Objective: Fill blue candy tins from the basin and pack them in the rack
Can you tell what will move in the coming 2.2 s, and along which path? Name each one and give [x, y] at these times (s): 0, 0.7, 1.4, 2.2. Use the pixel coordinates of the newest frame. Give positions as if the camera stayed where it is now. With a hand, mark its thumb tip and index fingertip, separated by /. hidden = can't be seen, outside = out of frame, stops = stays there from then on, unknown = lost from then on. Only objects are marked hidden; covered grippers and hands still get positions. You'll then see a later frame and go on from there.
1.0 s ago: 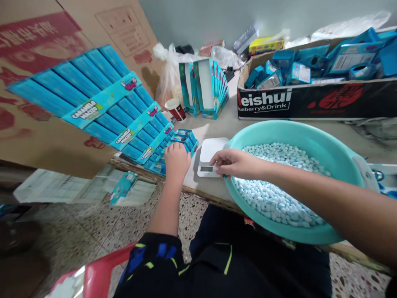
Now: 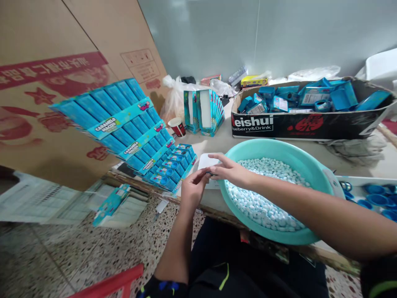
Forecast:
left hand: [212, 175]/[211, 170] [189, 162]/[187, 155] [190, 154]/[186, 153] [238, 176]/[243, 169]
right hand: [208, 169]/[205, 158] [211, 180]/[200, 163] [337, 188]/[329, 183] [249, 188]/[236, 186]

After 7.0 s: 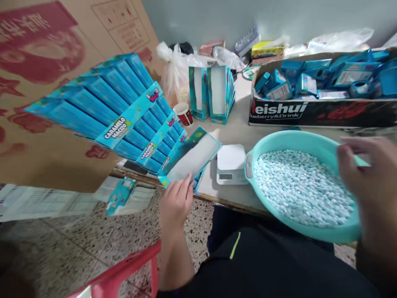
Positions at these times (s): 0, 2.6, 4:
blue candy tin: [287, 128] [287, 128] [278, 121]
teal box lid with window: hidden [178, 123] [232, 120]
left hand: [190, 185]/[190, 177] [203, 166]/[203, 155] [285, 124]/[285, 120]
right hand: [332, 153]/[329, 149] [289, 197]/[282, 179] [302, 205]/[286, 182]

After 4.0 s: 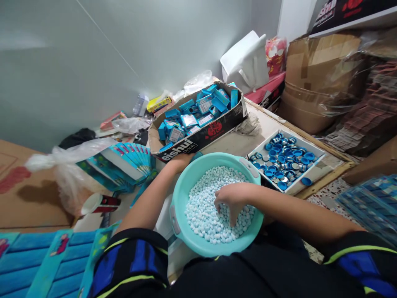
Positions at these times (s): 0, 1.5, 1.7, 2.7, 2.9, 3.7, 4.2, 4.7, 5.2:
blue candy tin: [197, 156] [180, 199] [184, 193] [182, 188] [190, 188] [198, 187] [202, 192] [203, 194] [204, 194]
left hand: [196, 161]/[196, 156] [183, 194]/[185, 180] [187, 192]/[182, 180] [193, 190]/[182, 182] [198, 191]/[189, 183] [203, 193]/[195, 184] [205, 199]/[199, 188] [208, 200]/[201, 188] [209, 201]/[202, 188]
right hand: [234, 230]/[219, 214] [223, 207]/[222, 185] [217, 211]/[217, 190] [205, 208]/[204, 196] [209, 228]/[207, 207] [210, 218]/[206, 210] [188, 183]/[194, 174] [190, 182]/[199, 173] [190, 180]/[200, 177]

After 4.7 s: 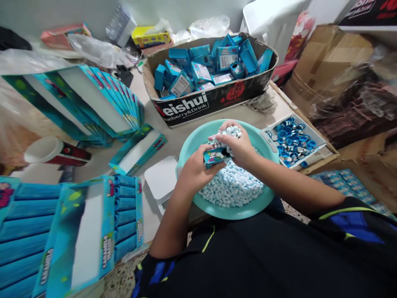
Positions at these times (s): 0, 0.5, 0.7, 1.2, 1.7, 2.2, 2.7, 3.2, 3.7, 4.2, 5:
blue candy tin: [215, 157] [216, 158] [217, 158] [214, 157] [212, 158] [213, 157] [211, 154] [209, 151] [208, 153] [199, 147] [203, 146]
left hand: [223, 164]/[214, 150] [224, 165]/[217, 150] [226, 165]/[219, 151] [222, 164]/[215, 146] [220, 162]/[222, 152] [220, 162]/[220, 158] [218, 160]/[219, 148] [215, 159]/[210, 141] [216, 160]/[209, 144] [206, 150]/[195, 137] [208, 151]/[205, 138]
right hand: [215, 137]/[223, 131] [218, 134]/[225, 135] [222, 130]/[227, 137] [225, 132]/[227, 145] [228, 129]/[224, 138] [229, 128]/[223, 135] [225, 134]/[211, 139] [217, 153]/[215, 141] [219, 149]/[221, 155] [216, 166]/[219, 155] [208, 198]/[203, 176]

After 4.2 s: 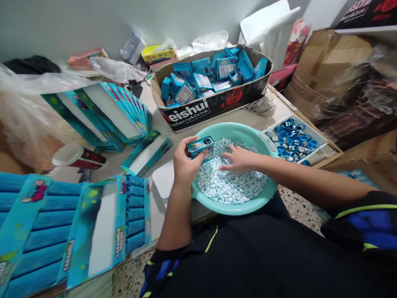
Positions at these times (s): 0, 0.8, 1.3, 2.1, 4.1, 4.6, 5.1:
blue candy tin: [201, 148] [205, 147] [201, 140] [216, 157] hidden hidden hidden
left hand: [208, 151]/[197, 139] [210, 152]/[207, 140] [210, 146]/[202, 131] [221, 162]/[217, 148] unknown
right hand: [218, 167]/[221, 156] [211, 196]/[206, 177] [213, 167]/[215, 155] [218, 140]/[226, 133] unknown

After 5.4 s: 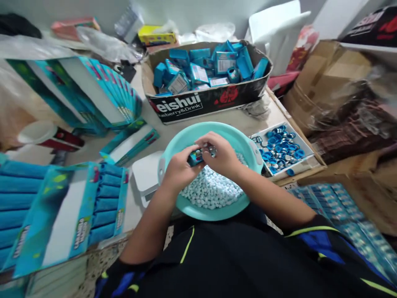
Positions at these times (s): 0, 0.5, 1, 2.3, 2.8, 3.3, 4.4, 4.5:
blue candy tin: [197, 157] [193, 153] [193, 153] [193, 152] [186, 146] [195, 151] [195, 153] [197, 157]
left hand: [204, 162]/[202, 147] [202, 158]/[193, 152] [201, 157]/[194, 143] [201, 157]/[182, 132] [194, 149]/[184, 137] [202, 157]/[195, 144] [204, 160]/[196, 144] [207, 163]/[201, 148]
right hand: [207, 152]/[196, 148] [202, 148]/[197, 145] [203, 148]/[201, 151] [209, 139]/[201, 138] [193, 188]/[205, 177] [209, 138]/[211, 149] [203, 145]/[208, 147] [201, 150]/[206, 148]

